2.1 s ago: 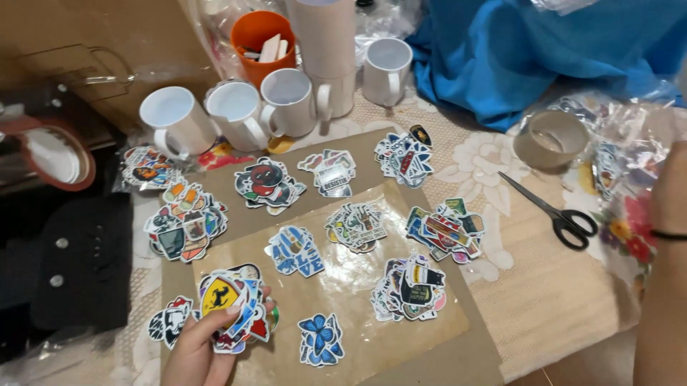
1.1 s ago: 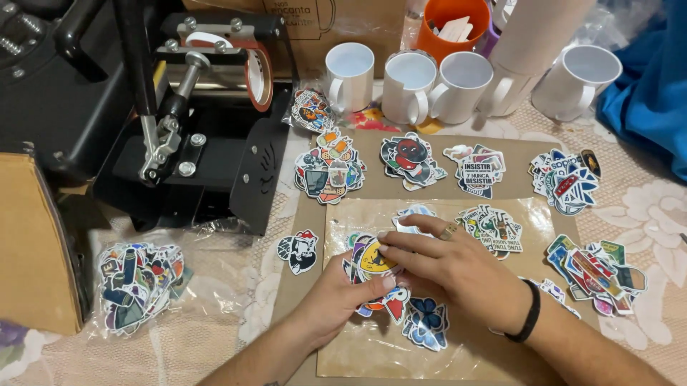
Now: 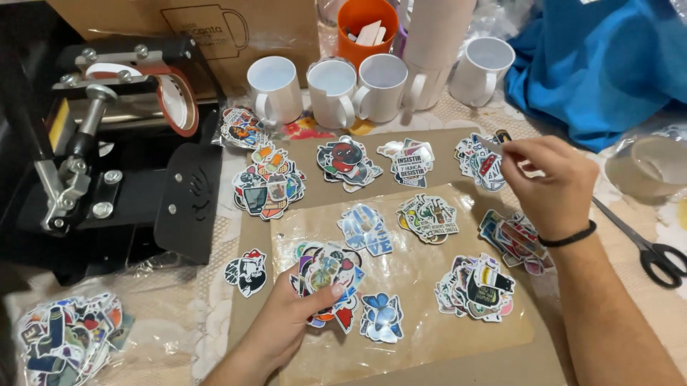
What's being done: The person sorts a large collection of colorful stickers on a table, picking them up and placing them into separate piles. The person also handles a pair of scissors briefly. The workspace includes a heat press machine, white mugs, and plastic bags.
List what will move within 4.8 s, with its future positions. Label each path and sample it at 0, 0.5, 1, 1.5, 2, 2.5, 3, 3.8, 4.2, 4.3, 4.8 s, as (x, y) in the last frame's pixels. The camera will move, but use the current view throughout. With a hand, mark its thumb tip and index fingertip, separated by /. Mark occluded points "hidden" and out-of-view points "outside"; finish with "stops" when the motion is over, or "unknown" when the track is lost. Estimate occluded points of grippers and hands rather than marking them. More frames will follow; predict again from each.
bunch of assorted stickers: (327, 283) (335, 283) (343, 301) (343, 297) (342, 293) (341, 289) (340, 290) (334, 281) (311, 265) (310, 265) (305, 262)
yellow Ferrari shield sticker: (521, 165) (482, 162) stops
round pale green sticker: (321, 272) (331, 273) (344, 292) (345, 292) (347, 287) (350, 280) (350, 279) (309, 196) (268, 167) (266, 167) (258, 172)
Cupid sticker: hidden hidden hidden hidden hidden hidden hidden (346, 267) (320, 246) (317, 243) (309, 241)
left hand: (342, 286)/(342, 262) (350, 289)/(346, 263) (366, 314)/(365, 276) (365, 312)/(365, 278) (368, 316)/(364, 275) (362, 306)/(356, 272) (358, 298)/(354, 265) (342, 290)/(339, 264) (317, 269)/(311, 249) (314, 266)/(309, 247) (314, 255)/(305, 236)
right hand: (506, 150)/(503, 151) (448, 204)/(439, 196) (357, 299)/(347, 278) (349, 316)/(347, 280) (349, 307)/(350, 281) (362, 303)/(350, 280) (368, 290)/(356, 278) (322, 202)/(315, 196) (281, 178)/(269, 180) (285, 170)/(269, 166) (315, 255)/(297, 229)

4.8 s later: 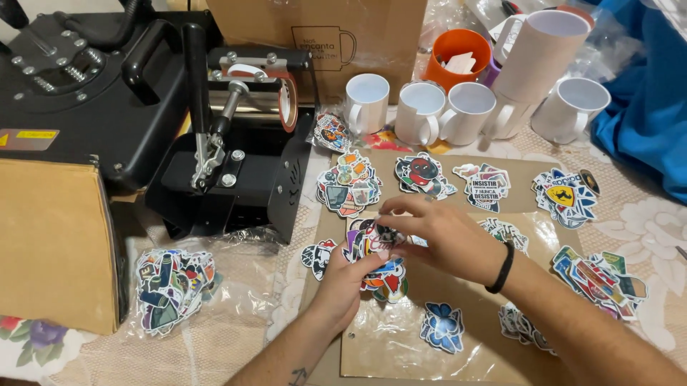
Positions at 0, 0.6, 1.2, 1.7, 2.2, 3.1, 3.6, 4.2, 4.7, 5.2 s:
bunch of assorted stickers: (375, 257) (379, 258) (380, 257) (378, 258) (380, 254) (384, 257) (382, 259) (388, 266) (394, 276) (396, 281)
Cupid sticker: (384, 238) (389, 238) (392, 180) (362, 175) stops
yellow Ferrari shield sticker: hidden hidden (383, 249) (381, 246) (383, 244) (387, 239) (510, 192) (567, 196) (572, 194) (572, 194)
blue footballer card sticker: hidden hidden hidden hidden hidden (398, 261) (399, 247) (409, 251) (412, 254) (419, 260)
left hand: (386, 252)/(376, 235) (393, 257)/(385, 238) (390, 255)/(376, 238) (375, 249)/(373, 241) (379, 261)/(378, 239) (390, 266)/(386, 243) (386, 269)/(376, 247) (397, 272)/(391, 251) (408, 277)/(405, 259) (402, 266)/(405, 258)
right hand: (391, 251)/(378, 224) (406, 264)/(395, 237) (402, 186)/(400, 182) (387, 185)/(381, 171) (392, 262)/(385, 235) (408, 258)/(401, 240) (531, 207)/(526, 199) (549, 217)/(543, 206) (421, 284)/(409, 257) (428, 280)/(418, 263)

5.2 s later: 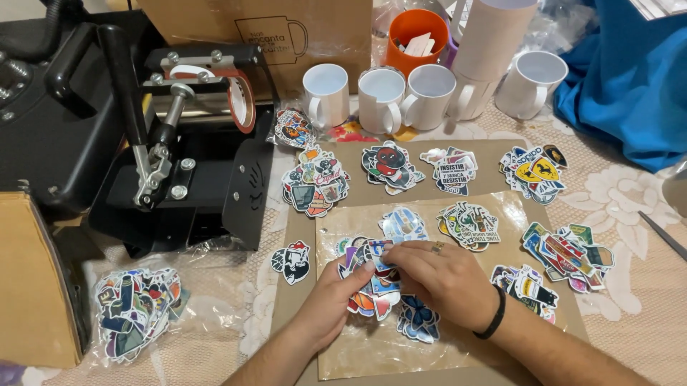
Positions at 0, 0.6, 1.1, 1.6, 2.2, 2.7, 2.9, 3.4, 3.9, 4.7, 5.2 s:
bunch of assorted stickers: (368, 278) (364, 274) (362, 272) (367, 273) (372, 279) (280, 290) (263, 306) (267, 298) (280, 301) (265, 308) (266, 307)
blue footballer card sticker: (381, 257) (394, 257) (610, 171) (607, 177) (603, 186) stops
round black-and-white sticker: hidden hidden (364, 253) (370, 253) (379, 254) (350, 227) (288, 258) (283, 257) (283, 257) hidden hidden
red lips and tongue sticker: hidden hidden hidden hidden hidden (290, 276) (275, 289) (275, 283) (282, 277) (291, 255) (291, 255)
round maroon goat sticker: hidden hidden hidden hidden hidden hidden hidden hidden (298, 295) (279, 291) (281, 290)
left hand: (372, 262)/(376, 252) (368, 263)/(369, 252) (364, 261)/(363, 247) (369, 264)/(368, 251) (388, 283)/(384, 256) (291, 296)/(290, 272) (269, 308)/(270, 285) (284, 301)/(285, 270) (292, 308)/(290, 279) (259, 293)/(274, 282) (260, 293)/(272, 277)
right hand: (398, 274)/(387, 257) (418, 266)/(404, 258) (624, 175)/(618, 176) (582, 198)/(569, 185) (392, 271)/(380, 254) (355, 246)/(349, 236) (312, 252)/(301, 250) (286, 304)/(271, 285) (299, 292)/(289, 278) (279, 313)/(273, 289) (278, 312)/(276, 286)

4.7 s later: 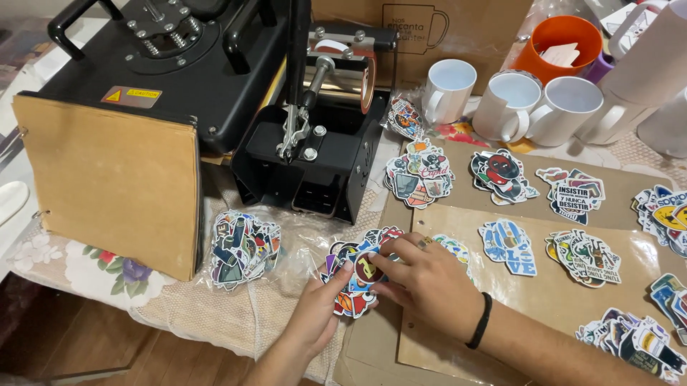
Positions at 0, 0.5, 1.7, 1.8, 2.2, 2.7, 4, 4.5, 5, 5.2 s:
bunch of assorted stickers: (351, 279) (352, 278) (384, 293) (393, 293) (421, 274) (475, 290) (457, 280) (456, 278) (459, 283) (461, 286)
round maroon goat sticker: (368, 267) (369, 267) (387, 238) stops
blue footballer card sticker: hidden hidden (401, 277) (411, 277) (548, 287) outside outside stops
beige footballer portrait sticker: hidden hidden hidden hidden (441, 268) (495, 287) (554, 279) (573, 186) (650, 150) (604, 162)
blue footballer card sticker: hidden hidden hidden hidden (483, 289) (533, 311) (496, 277) (499, 281) (495, 284) (497, 287)
left hand: (350, 263)/(360, 258) (352, 264)/(361, 253) (402, 292)/(404, 270) (412, 294)/(413, 276) (438, 276)/(435, 258) (491, 297)/(487, 278) (477, 291)/(472, 268) (477, 292)/(471, 267) (479, 296)/(474, 274) (479, 298)/(474, 275)
right hand: (371, 286)/(369, 263) (369, 286)/(371, 261) (417, 299)/(407, 274) (429, 297)/(419, 275) (573, 306)/(574, 296) (663, 334)/(678, 320) (554, 296)/(553, 281) (589, 195)/(578, 188) (649, 163)/(641, 153) (563, 203)/(591, 166)

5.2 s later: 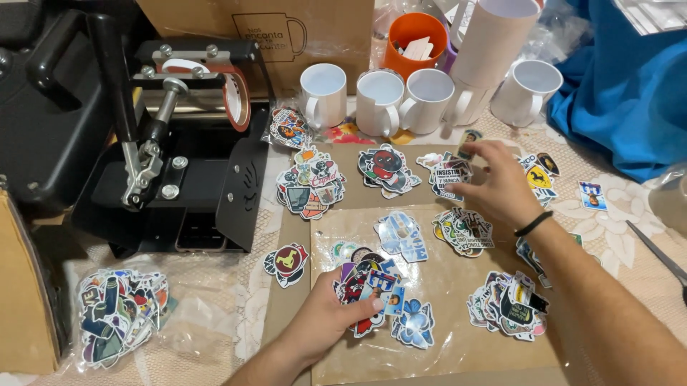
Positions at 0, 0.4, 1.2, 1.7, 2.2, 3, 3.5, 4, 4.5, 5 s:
beige footballer portrait sticker: (468, 145) (458, 156) (444, 186) stops
blue footballer card sticker: (384, 293) (383, 294) (380, 284) (385, 282) (417, 269) (605, 200) (616, 199) stops
round red Raptors sticker: hidden hidden hidden hidden (367, 292) (358, 289) (367, 290) (357, 284) (361, 285) (374, 263)
left hand: (381, 301)/(378, 276) (382, 302)/(380, 280) (385, 308)/(382, 269) (369, 281)/(379, 267) (369, 286)/(380, 269) (361, 280)/(368, 271) (357, 268)/(373, 267) (345, 259)/(366, 259) (343, 257)/(359, 252) (378, 289)/(371, 262)
right hand: (445, 188)/(461, 150) (447, 179)/(456, 163) (398, 321)/(380, 290) (415, 305)/(396, 288) (431, 278)/(432, 262) (582, 204)/(596, 185) (419, 289)/(411, 271) (365, 294)/(363, 266) (363, 298)/(359, 269) (387, 255)/(383, 246)

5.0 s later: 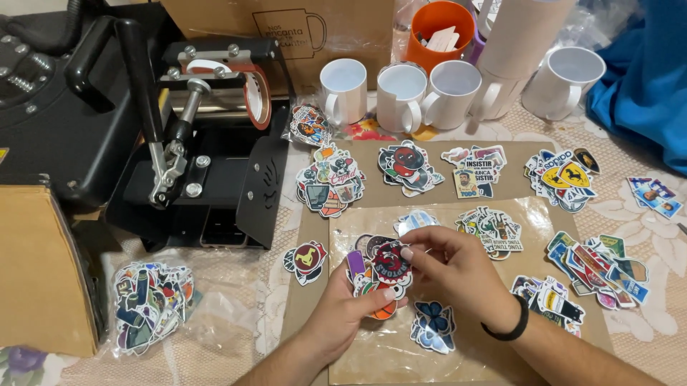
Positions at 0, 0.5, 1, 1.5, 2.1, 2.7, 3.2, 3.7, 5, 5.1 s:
bunch of assorted stickers: (378, 279) (371, 281) (363, 278) (360, 278) (324, 252) (293, 240) (332, 248) (349, 259) (347, 252) (350, 250)
round red Raptors sticker: (391, 263) (386, 270) (381, 269) (431, 217) (481, 231) (434, 325) (415, 165) (405, 160) stops
red Elmo sticker: hidden hidden hidden (382, 291) (344, 258) (310, 240) (347, 253) (363, 268) (327, 164) (327, 164)
left hand: (394, 289)/(388, 261) (390, 279)/(387, 261) (379, 284)/(381, 259) (376, 276)/(369, 255) (340, 251)/(328, 222) (307, 234)/(305, 210) (344, 245)/(339, 225) (361, 251)/(357, 234) (339, 232)/(349, 228) (338, 231)/(348, 227)
right hand: (404, 255)/(400, 246) (396, 264)/(388, 252) (384, 290)/(382, 257) (443, 233)/(450, 221) (519, 243)/(509, 249) (482, 358)/(469, 324) (434, 172)/(432, 177) (376, 285)/(375, 254) (349, 213)/(346, 202) (355, 243)/(349, 226)

